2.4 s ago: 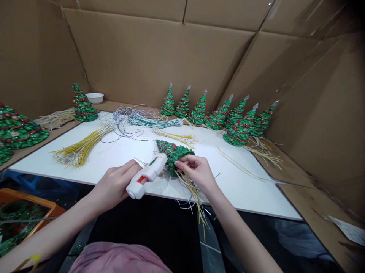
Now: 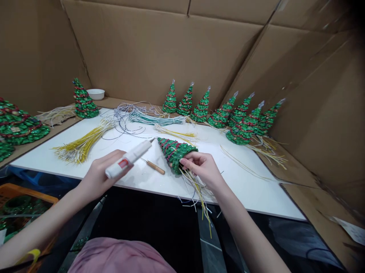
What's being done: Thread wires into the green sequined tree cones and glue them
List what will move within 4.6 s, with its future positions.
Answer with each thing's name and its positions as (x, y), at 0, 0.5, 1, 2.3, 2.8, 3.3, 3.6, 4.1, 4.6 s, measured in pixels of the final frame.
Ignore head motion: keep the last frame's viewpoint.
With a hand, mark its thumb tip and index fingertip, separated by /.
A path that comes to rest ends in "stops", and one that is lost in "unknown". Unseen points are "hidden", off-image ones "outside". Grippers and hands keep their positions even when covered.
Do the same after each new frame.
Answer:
white hot glue gun: (127, 161) (109, 142) stops
bunch of yellow and white wires: (197, 189) (205, 180) (205, 181) (208, 184) (207, 184) (210, 191) (210, 192) (210, 192) (210, 198)
left hand: (127, 165)/(128, 167) (117, 148)/(106, 158) (113, 146)/(103, 129) (193, 168)/(197, 144) (184, 152)/(197, 144) (186, 152)/(200, 143) stops
right hand: (178, 159)/(183, 165) (185, 157)/(189, 162) (185, 158)/(189, 164) (188, 160)/(193, 164) (192, 161)/(194, 163) (192, 162)/(194, 164) (191, 162)/(195, 164) (191, 161)/(194, 165) (190, 158)/(194, 162)

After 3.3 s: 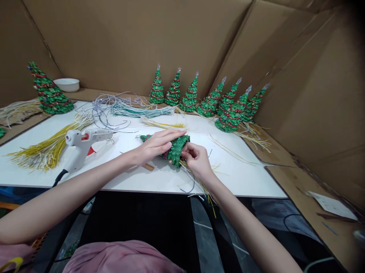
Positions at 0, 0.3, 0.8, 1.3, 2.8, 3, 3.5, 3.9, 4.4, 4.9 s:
bunch of yellow and white wires: (201, 184) (201, 184) (202, 184) (203, 191) (200, 197) stops
left hand: (175, 145)/(190, 134) (176, 144)/(191, 135) (177, 144)/(191, 135) (178, 145)/(191, 135) (182, 144)/(191, 137) (178, 142)/(192, 138) (181, 143)/(192, 137) stops

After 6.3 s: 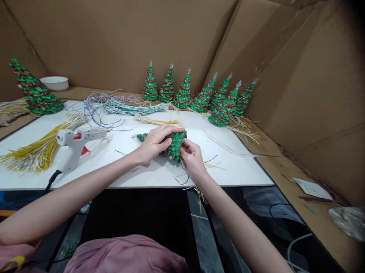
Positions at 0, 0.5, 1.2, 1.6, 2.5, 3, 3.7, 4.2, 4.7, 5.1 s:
bunch of yellow and white wires: (198, 190) (192, 192) (203, 181) (203, 180) (202, 185) (204, 185) (205, 187) stops
left hand: (175, 140)/(185, 133) (176, 140)/(184, 133) (173, 140)/(184, 129) (176, 142)/(184, 130) (176, 143)/(185, 131) (179, 140)/(187, 133) (176, 141)/(188, 141) (171, 137)/(191, 141) (169, 137)/(189, 146) (171, 141)/(186, 145)
right hand: (174, 147)/(179, 150) (177, 151)/(179, 149) (176, 147)/(174, 142) (175, 147)/(173, 141) (176, 147)/(175, 143) (176, 147)/(175, 144) (177, 147)/(176, 143) (176, 147)/(174, 142) (177, 147)/(175, 143) (177, 148)/(176, 145)

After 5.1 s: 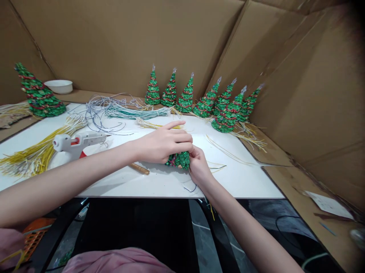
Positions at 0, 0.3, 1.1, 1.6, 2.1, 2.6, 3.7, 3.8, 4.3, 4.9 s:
green sequined tree cone: (173, 156) (173, 157) (172, 156) (170, 152) (166, 153) (167, 153) (174, 154) stops
wooden-handled awl: (137, 168) (137, 168) (137, 168) (137, 168) (139, 170) (143, 173) (184, 147) (185, 147) (181, 143) (150, 140)
bunch of yellow and white wires: (208, 201) (208, 201) (208, 202) (205, 189) (202, 186) (202, 186) (210, 198) (210, 199) stops
left hand: (172, 148)/(189, 153) (172, 149)/(188, 153) (175, 146)/(192, 154) (156, 151)/(167, 144) (134, 171)/(139, 170) (142, 168)/(141, 171) (193, 169)/(190, 151) (193, 169)/(190, 151) (186, 150)/(192, 144) (176, 149)/(166, 153)
right hand: (179, 155)/(178, 152) (178, 153)/(179, 153) (182, 155)/(181, 153) (186, 150)/(187, 159) (185, 148)/(180, 155) (183, 149)/(178, 154) (181, 158)/(180, 154) (182, 158)/(181, 154) (185, 155)/(186, 157) (187, 155)/(180, 153)

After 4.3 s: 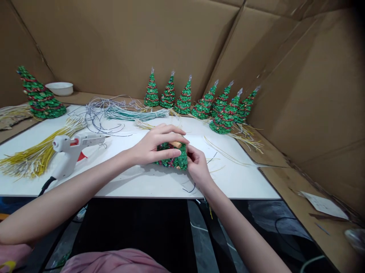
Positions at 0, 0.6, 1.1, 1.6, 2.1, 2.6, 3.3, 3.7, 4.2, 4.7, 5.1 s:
wooden-handled awl: (176, 144) (147, 141) (147, 134) (148, 136) (149, 136) (146, 137) (151, 156) (154, 155) (148, 155) (152, 149) (150, 147)
left hand: (181, 151)/(188, 145) (171, 149)/(163, 154) (172, 141)/(163, 141) (172, 143)/(163, 143) (173, 142)/(166, 143) (172, 143)/(164, 144) (173, 153)/(164, 160) (173, 152)/(169, 161) (177, 152)/(170, 160) (171, 152)/(165, 160) (168, 150)/(165, 159)
right hand: (182, 156)/(183, 158) (184, 156)/(177, 154) (182, 154)/(174, 150) stops

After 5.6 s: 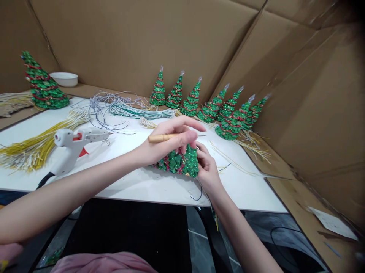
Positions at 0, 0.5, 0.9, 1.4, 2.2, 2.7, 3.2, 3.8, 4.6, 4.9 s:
wooden-handled awl: (167, 137) (177, 140) (177, 140) (176, 140) (177, 142) (177, 141) (175, 139) (174, 139) (177, 143) (178, 145)
bunch of yellow and white wires: (214, 211) (210, 192) (210, 183) (209, 184) (203, 179) (199, 177) (198, 177) (197, 180) (199, 180) (200, 180)
left hand: (196, 133)/(202, 135) (206, 135)/(192, 151) (206, 136)/(191, 152) (205, 135)/(190, 150) (205, 139)/(190, 152) (206, 139)/(192, 154) (202, 137)/(194, 152) (202, 136)/(192, 150) (205, 141)/(195, 155) (207, 143)/(197, 156)
right hand: (188, 159)/(182, 156) (197, 162)/(198, 169) (228, 158)/(220, 170) (231, 155)/(228, 174) (215, 151)/(207, 170) (210, 152)/(203, 170) (220, 149)/(209, 169) (226, 148)/(223, 166) (216, 150)/(223, 166) (229, 150)/(230, 166)

